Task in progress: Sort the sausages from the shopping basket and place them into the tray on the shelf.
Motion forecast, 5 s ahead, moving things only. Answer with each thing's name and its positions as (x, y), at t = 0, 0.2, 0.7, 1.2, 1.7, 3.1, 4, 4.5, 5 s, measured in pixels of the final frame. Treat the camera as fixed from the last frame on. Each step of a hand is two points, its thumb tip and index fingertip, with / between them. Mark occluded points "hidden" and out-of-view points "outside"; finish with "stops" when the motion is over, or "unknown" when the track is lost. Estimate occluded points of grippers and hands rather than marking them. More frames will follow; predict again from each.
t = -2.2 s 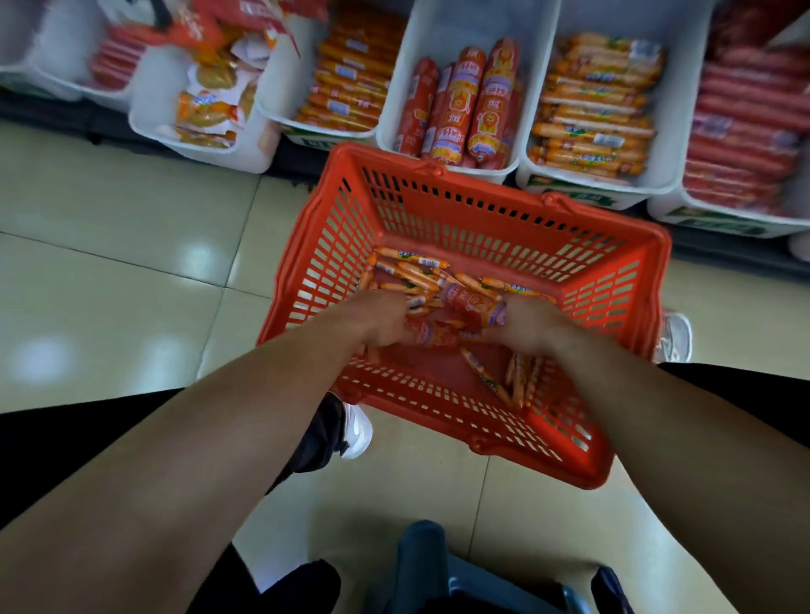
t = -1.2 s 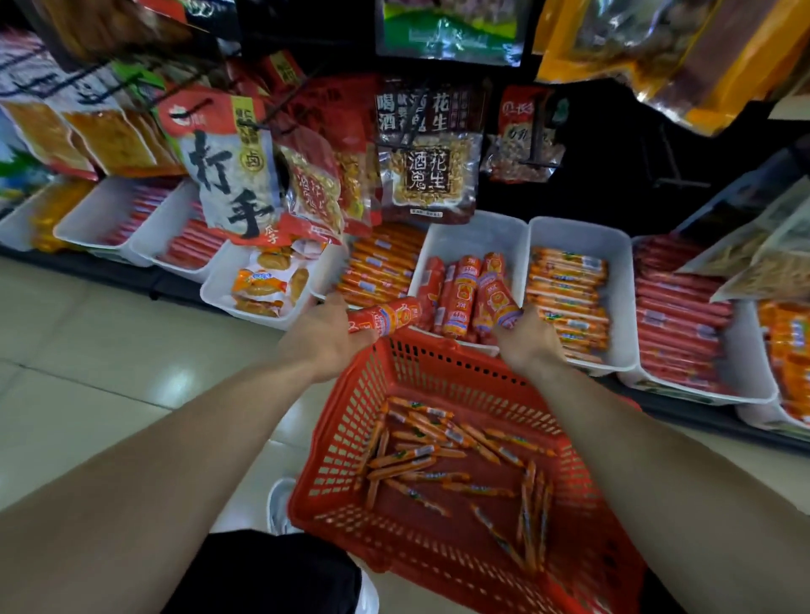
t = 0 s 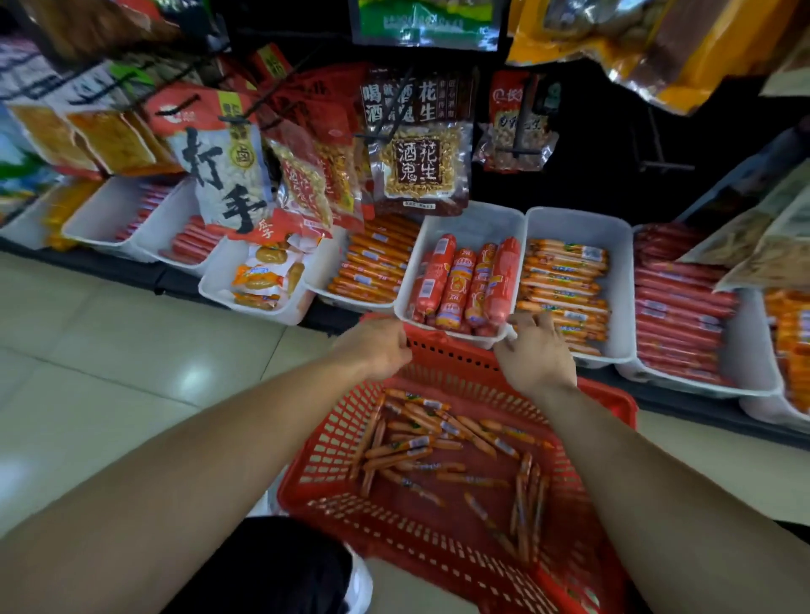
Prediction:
bunch of thin orange sausages: hidden hidden hidden hidden (405, 442) (369, 467) (391, 445) (393, 454) (433, 437)
bunch of thin orange sausages: hidden hidden hidden hidden (451, 454) (488, 468) (480, 474) (483, 479) (492, 482)
left hand: (409, 349)/(400, 357) (399, 427)/(394, 428) (407, 454)/(408, 403) (419, 462)/(426, 405) (401, 464)/(404, 434) (386, 425)/(386, 420) (398, 469)/(381, 426) (390, 480)/(380, 455) (420, 447)/(430, 427)
right hand: (501, 339)/(510, 321) (490, 415)/(491, 392) (485, 468)/(502, 419) (459, 479)/(469, 435) (423, 453)/(436, 399) (425, 487)/(433, 452) (469, 514)/(476, 459) (460, 516)/(475, 477) (479, 505)/(490, 468)

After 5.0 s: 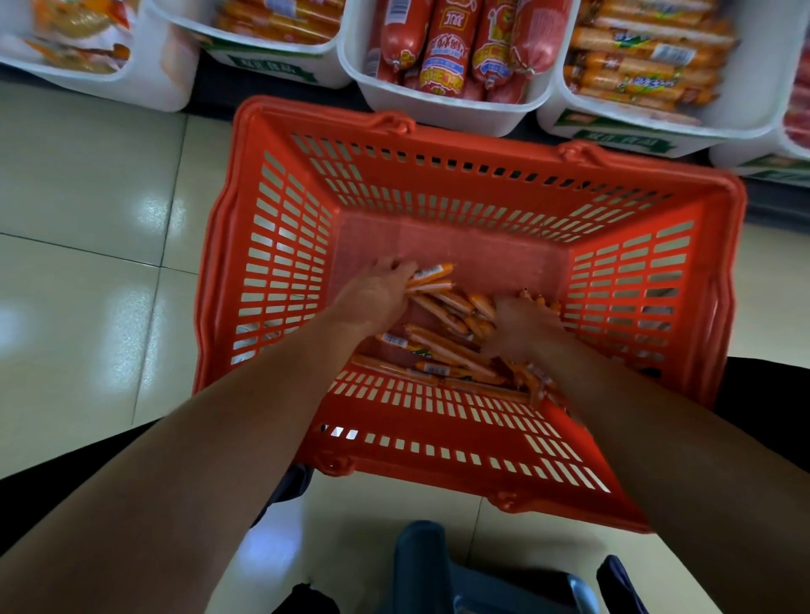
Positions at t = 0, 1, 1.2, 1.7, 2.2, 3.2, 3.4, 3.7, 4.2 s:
red plastic shopping basket: (462, 310) (451, 316) (445, 313) (443, 298) stops
bunch of thin orange sausages: (418, 279) (399, 242) (374, 179) (487, 52) (468, 9) outside outside (692, 5) outside
bunch of thin orange sausages: (494, 327) (506, 280) (580, 229) outside (677, 23) (679, 72) stops
left hand: (402, 293)/(414, 265) (414, 280)/(391, 251) (399, 238)/(364, 191) (515, 134)/(461, 60) (488, 65)/(456, 20) (673, 8)/outside (688, 27)/outside (700, 40)/outside outside
right hand: (477, 354)/(492, 309) (475, 298)/(498, 272) (542, 262)/(580, 221) outside (651, 70)/(669, 0) (769, 89)/outside (753, 95)/outside (748, 101)/outside (753, 94)/outside

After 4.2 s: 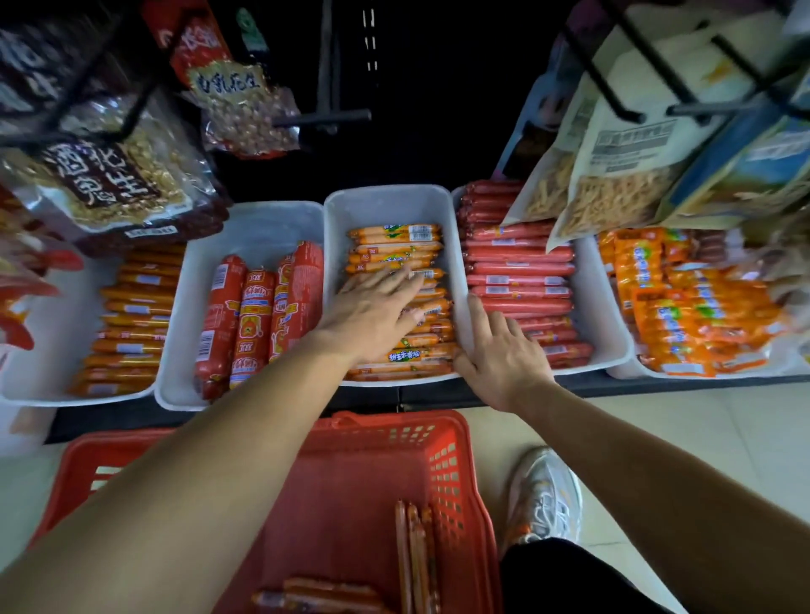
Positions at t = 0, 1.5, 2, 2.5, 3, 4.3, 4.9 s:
red plastic shopping basket: (316, 532) (316, 532) (331, 528) (322, 542) (322, 542) (321, 543) (333, 542)
bunch of thin orange sausages: (415, 555) (402, 540) (336, 574) (332, 579) (333, 582) (323, 574) (314, 607)
left hand: (422, 304)/(424, 266) (269, 598)/(265, 559) outside/(245, 607) outside outside (284, 584)/(286, 546) outside/(297, 590)
right hand: (454, 347)/(476, 291) (365, 576)/(417, 514) outside/(346, 527) outside/(344, 539) outside/(350, 561) outside/(341, 521) outside/(329, 586)

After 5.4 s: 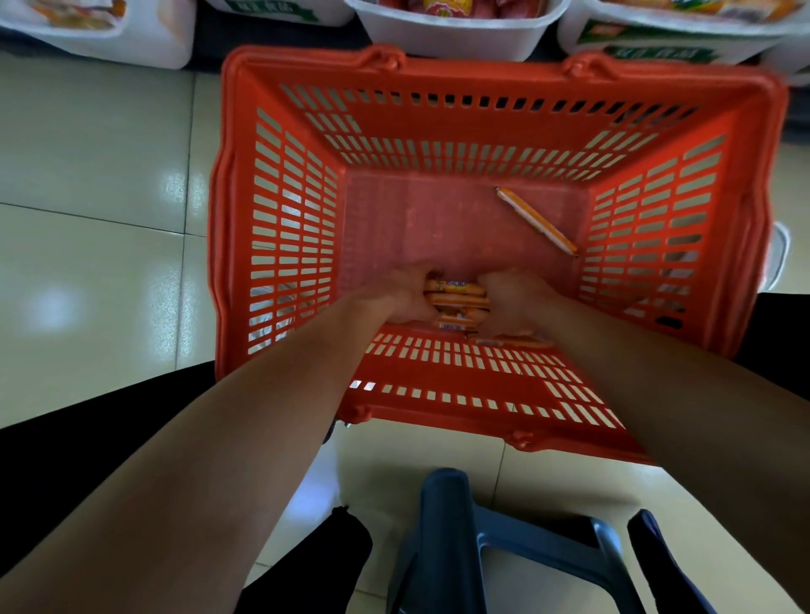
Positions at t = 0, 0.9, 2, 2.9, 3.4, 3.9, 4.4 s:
red plastic shopping basket: (478, 253) (476, 254) (457, 250) stops
small bunch of thin orange sausages: (475, 332) (515, 324) (502, 322) (427, 153) hidden hidden hidden
bunch of thin orange sausages: (457, 301) (513, 209) (501, 223) (718, 140) hidden outside outside
left hand: (441, 317)/(443, 267) (501, 337)/(496, 314) (481, 333)/(488, 312) (400, 197)/(400, 151) outside outside outside
right hand: (474, 338)/(480, 305) (515, 255)/(546, 192) (502, 257)/(522, 209) (594, 189)/(644, 110) outside outside (659, 16)/outside

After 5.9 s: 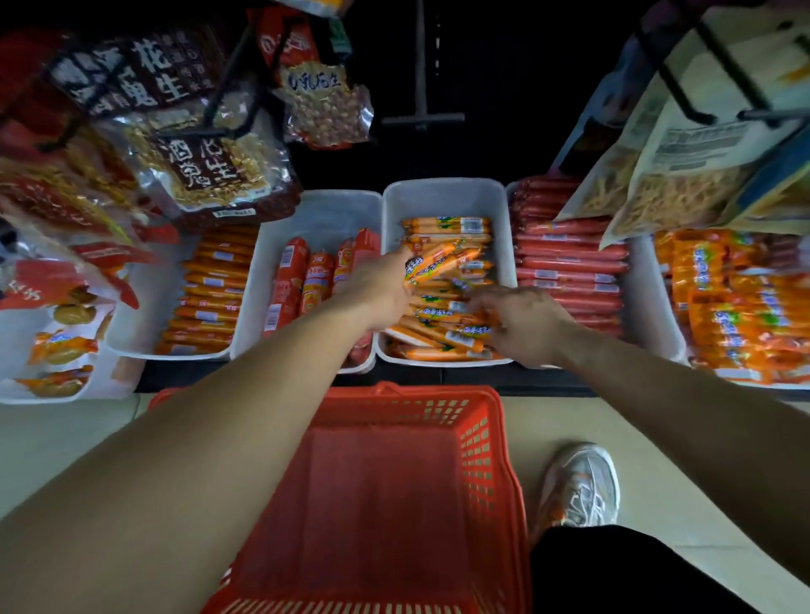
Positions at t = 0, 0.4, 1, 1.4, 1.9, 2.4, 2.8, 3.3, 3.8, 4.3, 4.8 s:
small bunch of thin orange sausages: (437, 263) (447, 269) (442, 279) (461, 270) (460, 256) (459, 243) (457, 232) (456, 228) (447, 233) stops
single thin orange sausage: hidden hidden (398, 243) (398, 243) (398, 243) (398, 243) (398, 244) (397, 246) (397, 248) (400, 244) (394, 217)
single thin orange sausage: hidden (486, 296) (487, 285) (488, 278) (495, 251) stops
left hand: (412, 286)/(416, 253) (442, 304)/(432, 267) (449, 327)/(432, 271) (466, 297)/(455, 248) (474, 282)/(473, 222) (464, 260)/(465, 226) (462, 252)/(445, 208) (451, 240)/(431, 203) (392, 264)/(394, 237) (397, 280)/(405, 243) (397, 206)/(394, 196)
right hand: (493, 332)/(468, 306) (491, 311)/(502, 279) (474, 289)/(479, 279) (497, 301)/(499, 268) (500, 301)/(497, 270) (497, 300)/(494, 272) (494, 303)/(491, 276) stops

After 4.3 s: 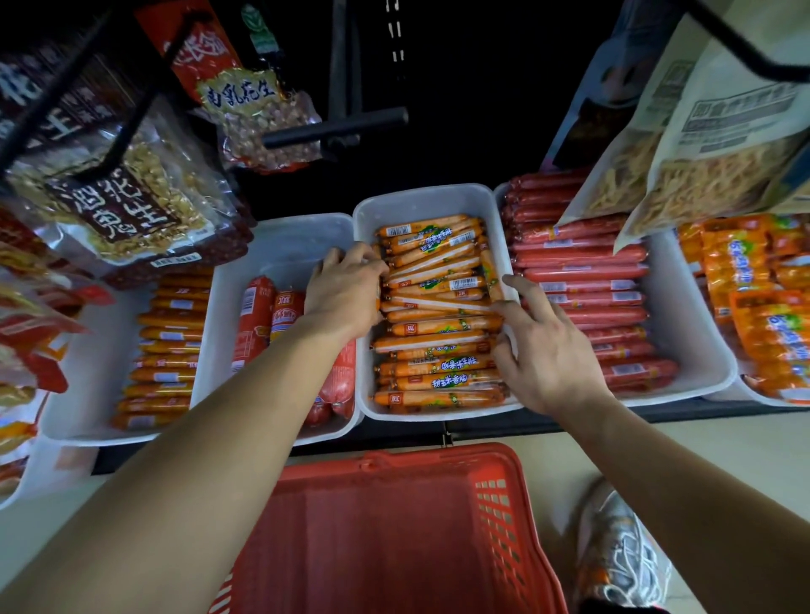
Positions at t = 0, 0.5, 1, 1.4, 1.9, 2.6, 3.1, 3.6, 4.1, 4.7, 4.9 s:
single thin orange sausage: (378, 270) (366, 242) (460, 280) (454, 283) (465, 283) hidden hidden hidden hidden hidden hidden
single thin orange sausage: (491, 277) (491, 277) (491, 277) (491, 277) (491, 277) (494, 283) (496, 284) (497, 287) (480, 282) (458, 299) (460, 291)
left hand: (381, 312)/(385, 267) (368, 229)/(363, 217) (449, 286)/(443, 263) (417, 277)/(424, 262) (462, 277)/(458, 256) (486, 278)/(495, 253) (510, 301)/(502, 261) (517, 318)/(503, 258) (490, 313)/(493, 291) (473, 307)/(461, 270) (456, 285)/(450, 252)
right hand: (499, 337)/(491, 305) (497, 336)/(491, 304) (498, 337)/(492, 306) (498, 340)/(493, 306) (497, 338)/(493, 308) (512, 336)/(522, 310) stops

